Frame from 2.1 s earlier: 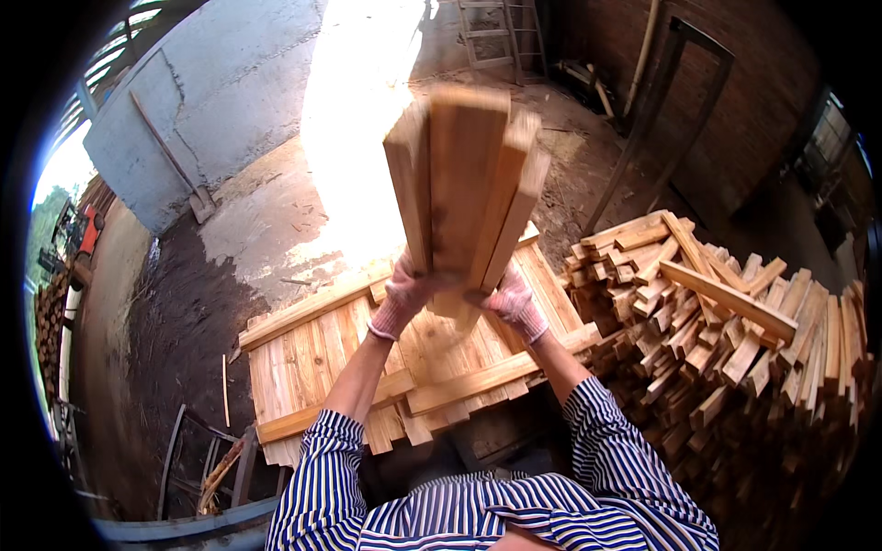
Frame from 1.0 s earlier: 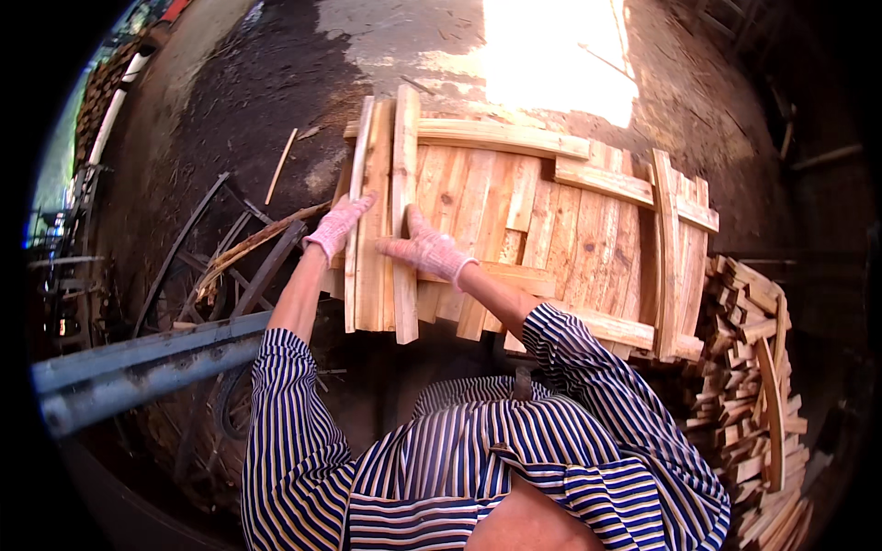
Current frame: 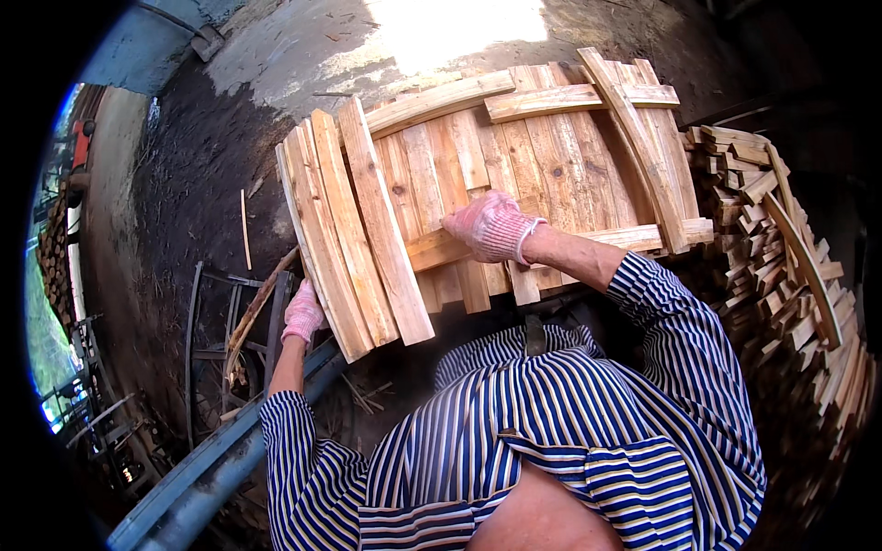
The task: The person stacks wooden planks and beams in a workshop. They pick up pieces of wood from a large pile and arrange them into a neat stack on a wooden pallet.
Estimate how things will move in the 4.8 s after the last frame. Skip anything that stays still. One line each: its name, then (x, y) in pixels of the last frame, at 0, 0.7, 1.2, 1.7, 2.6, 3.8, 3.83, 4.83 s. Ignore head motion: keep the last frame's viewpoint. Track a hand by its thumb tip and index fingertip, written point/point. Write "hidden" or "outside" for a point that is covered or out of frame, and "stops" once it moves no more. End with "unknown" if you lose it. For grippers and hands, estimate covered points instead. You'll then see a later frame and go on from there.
flat orange-brown wooden slat: (420, 253) (440, 253) (439, 252) (427, 264) (472, 289) hidden hidden hidden
long tan wooden plank: (634, 149) (580, 128) (589, 144) stops
left hand: (325, 295)/(316, 277) (322, 311)/(311, 274) (331, 303)/(319, 279) (320, 303)/(309, 279) (332, 198)/(323, 177) (613, 122)/(596, 104) (626, 126)/(609, 106) (783, 266)/(786, 251)
right hand: (481, 247)/(470, 228) (617, 211)/(628, 163) (487, 259)/(476, 227) (467, 271)/(457, 242) (441, 256)/(440, 214) (556, 162)/(567, 139) (563, 168)/(574, 145) (825, 346)/(831, 346)

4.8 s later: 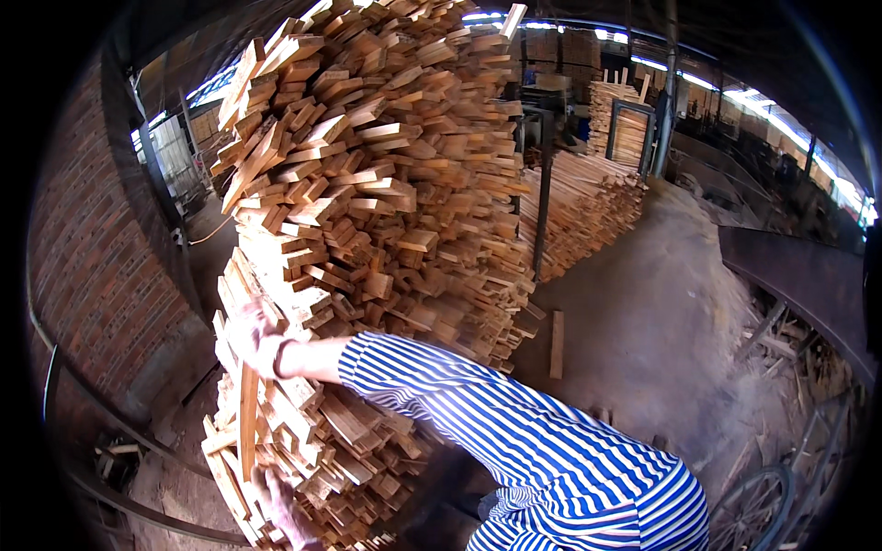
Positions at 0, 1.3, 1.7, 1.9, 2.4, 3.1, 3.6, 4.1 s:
narrow wooden beam: (248, 406) (250, 397) (205, 375) (230, 347) (236, 363) (247, 387) hidden hidden
bundle of brown wooden planks: hidden hidden hidden hidden hidden (259, 327) (318, 490) hidden
left hand: (271, 479)/(256, 468) (226, 384)/(242, 385) (212, 365)/(220, 364) (238, 341)/(259, 341) (243, 346)/(251, 337) (264, 393)/(267, 386) (398, 502)/(328, 485) unknown
right hand: (262, 357)/(255, 341) (345, 421)/(341, 383) (294, 401)/(289, 375) (283, 396)/(272, 378) (283, 385)/(273, 365) (297, 393)/(286, 406) (370, 457)/(354, 459) outside

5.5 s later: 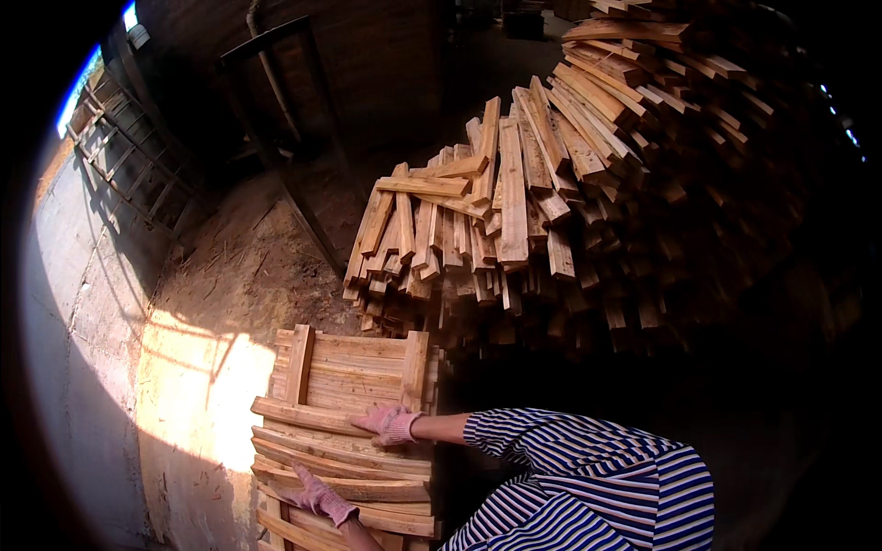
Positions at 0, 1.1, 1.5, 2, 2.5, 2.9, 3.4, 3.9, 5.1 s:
bundle of brown wooden planks: (342, 475) (335, 405) stops
bundle of light and tan planks: (482, 158) (502, 157) (507, 150) (514, 174) (433, 178) (415, 199) (408, 219) (449, 276) (251, 461)
left hand: (307, 476)/(280, 476) (457, 166)/(455, 171) (492, 160)/(484, 168) (504, 212)/(502, 216) (443, 199)/(436, 214) (406, 210)/(402, 230) (404, 222)/(403, 232) (455, 299)/(449, 305) (281, 467)/(261, 459)
right hand: (375, 439)/(352, 418) (494, 196)/(516, 183) (502, 179)/(499, 183) (523, 211)/(515, 212) (446, 193)/(455, 185) (425, 211)/(453, 182) (401, 251)/(433, 237) (450, 277)/(447, 278) (293, 472)/(271, 409)

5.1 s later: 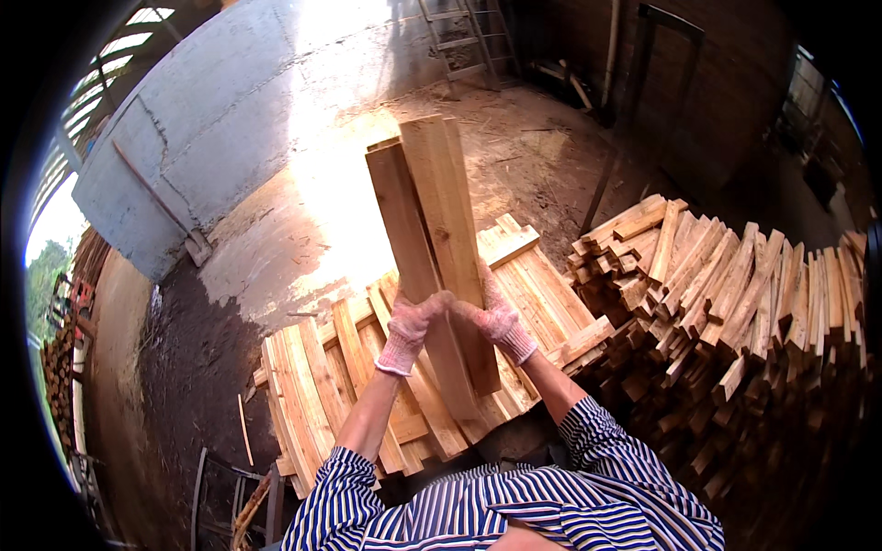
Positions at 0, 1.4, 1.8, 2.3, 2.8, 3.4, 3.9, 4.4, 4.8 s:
bundle of light and tan planks: (438, 269) (567, 278) stops
bundle of narrow wooden slats: hidden (763, 295) (749, 272) (750, 292) (725, 290) (710, 284) (675, 317) (528, 297) (495, 311)
left hand: (446, 296)/(428, 275) (753, 325)/(741, 290) (736, 269)/(722, 254) (721, 280)/(707, 258) (701, 297)/(691, 299) (676, 293)/(679, 292) (664, 385)/(646, 347) (547, 339)/(489, 314) (430, 419)/(408, 413)
right hand: (453, 309)/(482, 255) (734, 362)/(759, 351) (733, 348)/(756, 335) (770, 357)/(767, 350) (696, 337)/(723, 333) (710, 294)/(722, 311) (684, 336)/(672, 332) (541, 299)/(543, 280) (472, 350)/(478, 309)

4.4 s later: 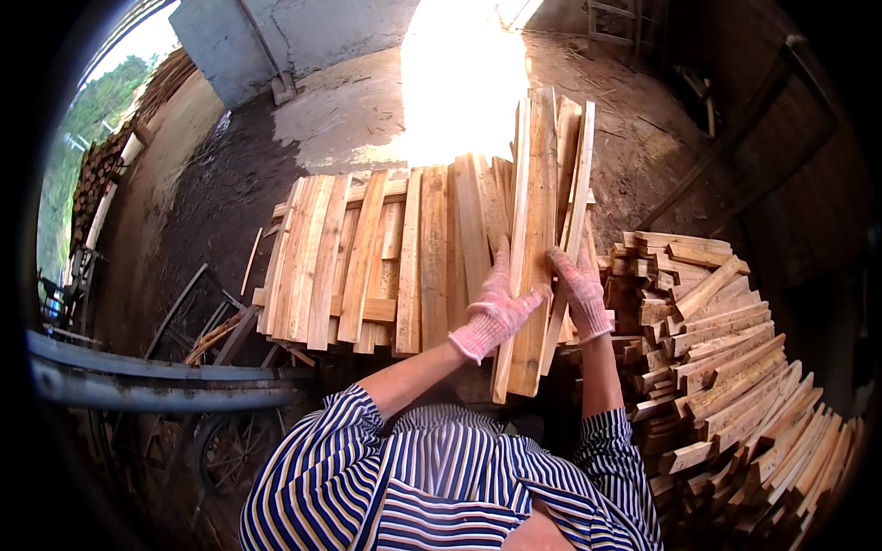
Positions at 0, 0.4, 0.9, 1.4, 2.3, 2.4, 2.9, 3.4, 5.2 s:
bundle of light and tan planks: (482, 227) (482, 227) (487, 252) (443, 243) stops
bundle of narrow wooden slats: (544, 241) (512, 240) stops
pale-edged wooden plank: (409, 259) (409, 259) (409, 259) (409, 259) (409, 259) (409, 259) (409, 259) (409, 259) (413, 235)
left hand: (541, 291)/(498, 236) (400, 309)/(384, 295) (277, 268)/(271, 266) (303, 255)/(290, 244) (293, 259)/(282, 248) (293, 260)/(281, 252) (291, 260)/(274, 255) (296, 246)/(279, 243) (288, 247)/(285, 239)
right hand: (555, 249)/(570, 237) (469, 264)/(497, 232) (427, 259)/(443, 215) (326, 256)/(366, 236) (303, 264)/(319, 232) (288, 280)/(304, 247) (301, 281)/(314, 248) (300, 281)/(311, 251) (423, 246)/(433, 232)

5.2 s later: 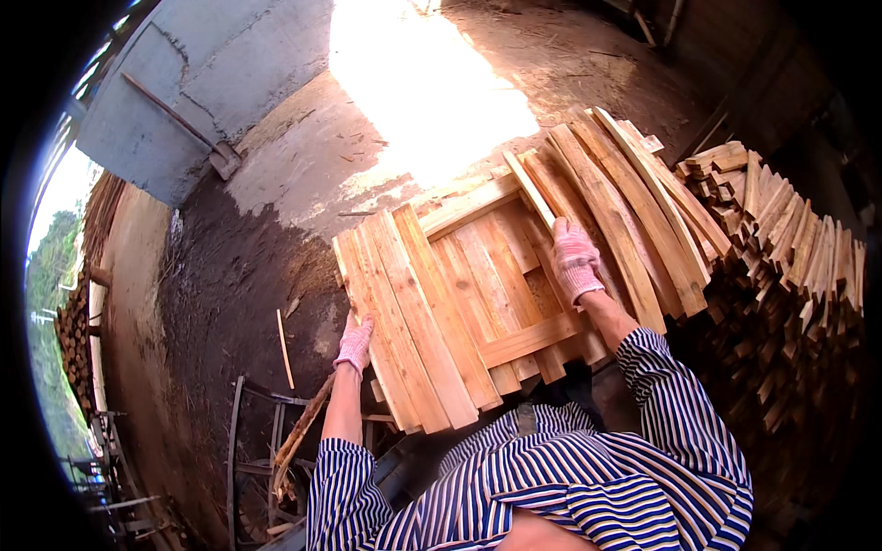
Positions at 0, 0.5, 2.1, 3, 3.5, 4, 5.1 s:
pale-edged wooden plank: (551, 234) (452, 308) (463, 299) stops
yellowish wooden beam: (586, 237) (586, 237) (552, 251) (575, 214) (535, 261) (486, 293) (486, 293)
pinkish wooden plank: hidden hidden (632, 221) (632, 221) (632, 221) (624, 221) (500, 273)
right hand: (560, 242)/(562, 224) (437, 296)/(452, 272) (542, 256)/(550, 227) (587, 250)/(596, 217) (532, 288)/(541, 249) (586, 233)/(600, 203) (500, 262)/(526, 238)

